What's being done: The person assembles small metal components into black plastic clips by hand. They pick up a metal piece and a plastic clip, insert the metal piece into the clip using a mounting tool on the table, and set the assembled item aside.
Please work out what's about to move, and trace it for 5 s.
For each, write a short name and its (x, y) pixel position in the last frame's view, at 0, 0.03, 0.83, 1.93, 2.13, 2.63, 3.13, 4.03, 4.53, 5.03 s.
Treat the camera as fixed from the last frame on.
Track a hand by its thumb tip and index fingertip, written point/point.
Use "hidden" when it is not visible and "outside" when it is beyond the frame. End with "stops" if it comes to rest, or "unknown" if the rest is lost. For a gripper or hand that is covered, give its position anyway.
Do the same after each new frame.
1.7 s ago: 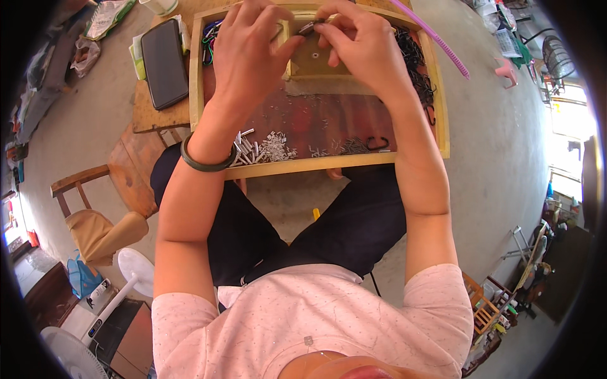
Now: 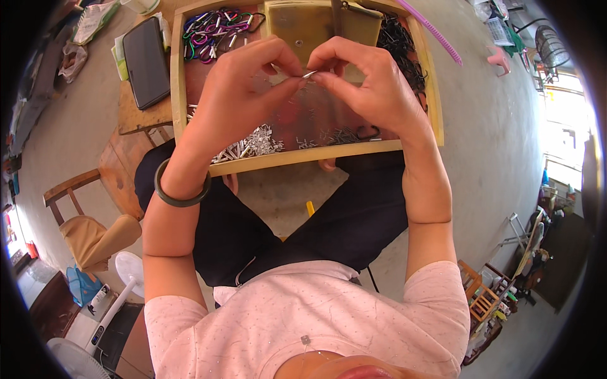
small silver metal gate tube: (309, 75) (312, 75) (308, 54) (320, 64) (322, 65) (314, 65) (310, 61) (314, 67) (314, 70) (322, 78)
tiny dark metal spring: hidden hidden hidden (342, 65) (327, 63) (318, 65) (313, 62) (320, 69) (326, 71) hidden
left hand: (295, 83)/(293, 69) (298, 83)/(296, 69) (300, 62)/(303, 49) (315, 71)/(315, 62) (316, 71)/(316, 62) (310, 69)/(309, 72) (300, 58)/(303, 64) (305, 69)/(305, 62) (309, 74)/(311, 67) (312, 76)/(316, 69)
right hand: (321, 76)/(314, 64) (322, 76)/(316, 64) (352, 134)/(348, 123) (348, 66)/(342, 59) (334, 63)/(326, 55) (325, 68)/(325, 63) (323, 69)/(320, 58) (328, 68)/(320, 74) (333, 67)/(326, 75) (329, 71)/(323, 77)

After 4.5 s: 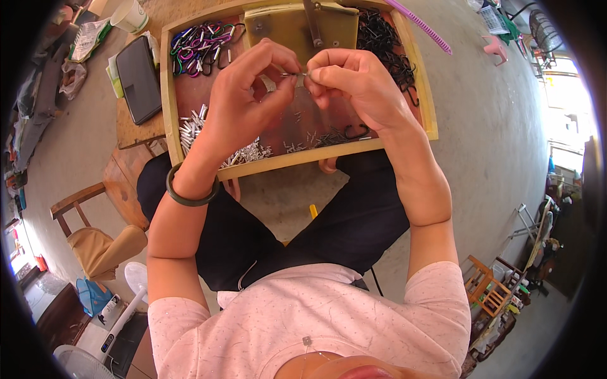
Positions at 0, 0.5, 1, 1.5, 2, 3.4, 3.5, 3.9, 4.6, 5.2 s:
small silver metal gate tube: (292, 74) (301, 81) (302, 78) (295, 71) (279, 60) (259, 21) (257, 23) hidden hidden hidden
black C-shaped clip: hidden hidden hidden hidden hidden hidden hidden hidden (376, 80) (269, 38)
left hand: (288, 79)/(288, 71) (291, 80)/(293, 73) (289, 84)/(290, 74) (285, 75)/(286, 65) (277, 69)/(277, 58) (229, 29)/(226, 25) (226, 30)/(227, 24) (221, 31)/(228, 25) (254, 43)/(259, 41) (252, 50)/(257, 52)
right hand: (311, 70)/(305, 78) (309, 74)/(303, 81) (304, 77)/(300, 82) (302, 70)/(299, 69) (293, 57)/(282, 49) (267, 4)/(263, 8) (265, 1)/(259, 9) (314, 22)/(302, 12) (375, 92)/(376, 84) (280, 51)/(262, 19)

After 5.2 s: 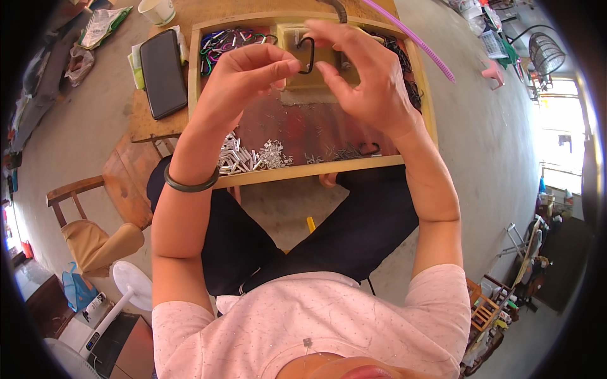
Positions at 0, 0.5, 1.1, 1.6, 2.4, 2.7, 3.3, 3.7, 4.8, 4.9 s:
black C-shaped clip: (309, 55) (309, 33) (304, 36) hidden hidden hidden hidden hidden (303, 46) (305, 46)
left hand: (294, 63)/(295, 66) (288, 33)/(280, 34) (295, 37)/(283, 39) (294, 43)/(277, 53) (286, 39)/(271, 11) (281, 45)/(262, 14) (282, 44)/(261, 20) (285, 44)/(258, 20) stops
right hand: (318, 69)/(311, 38) (316, 43)/(316, 7) (308, 46)/(308, 13) (307, 46)/(310, 16) (308, 28)/(286, 2) (309, 30)/(286, 3) (306, 30)/(281, 7) (313, 68)/(304, 48) (314, 43)/(310, 32) (314, 32)/(311, 24)

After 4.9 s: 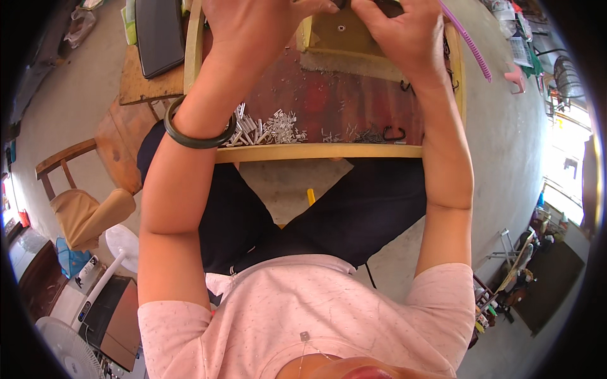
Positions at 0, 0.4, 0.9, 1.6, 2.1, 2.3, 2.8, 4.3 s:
left hand: outside outside (328, 1)/outside (319, 1)/outside outside (321, 1)/outside outside (350, 57)/(352, 41)
right hand: outside outside outside outside outside outside (260, 87)/(257, 81) (391, 117)/(391, 109)

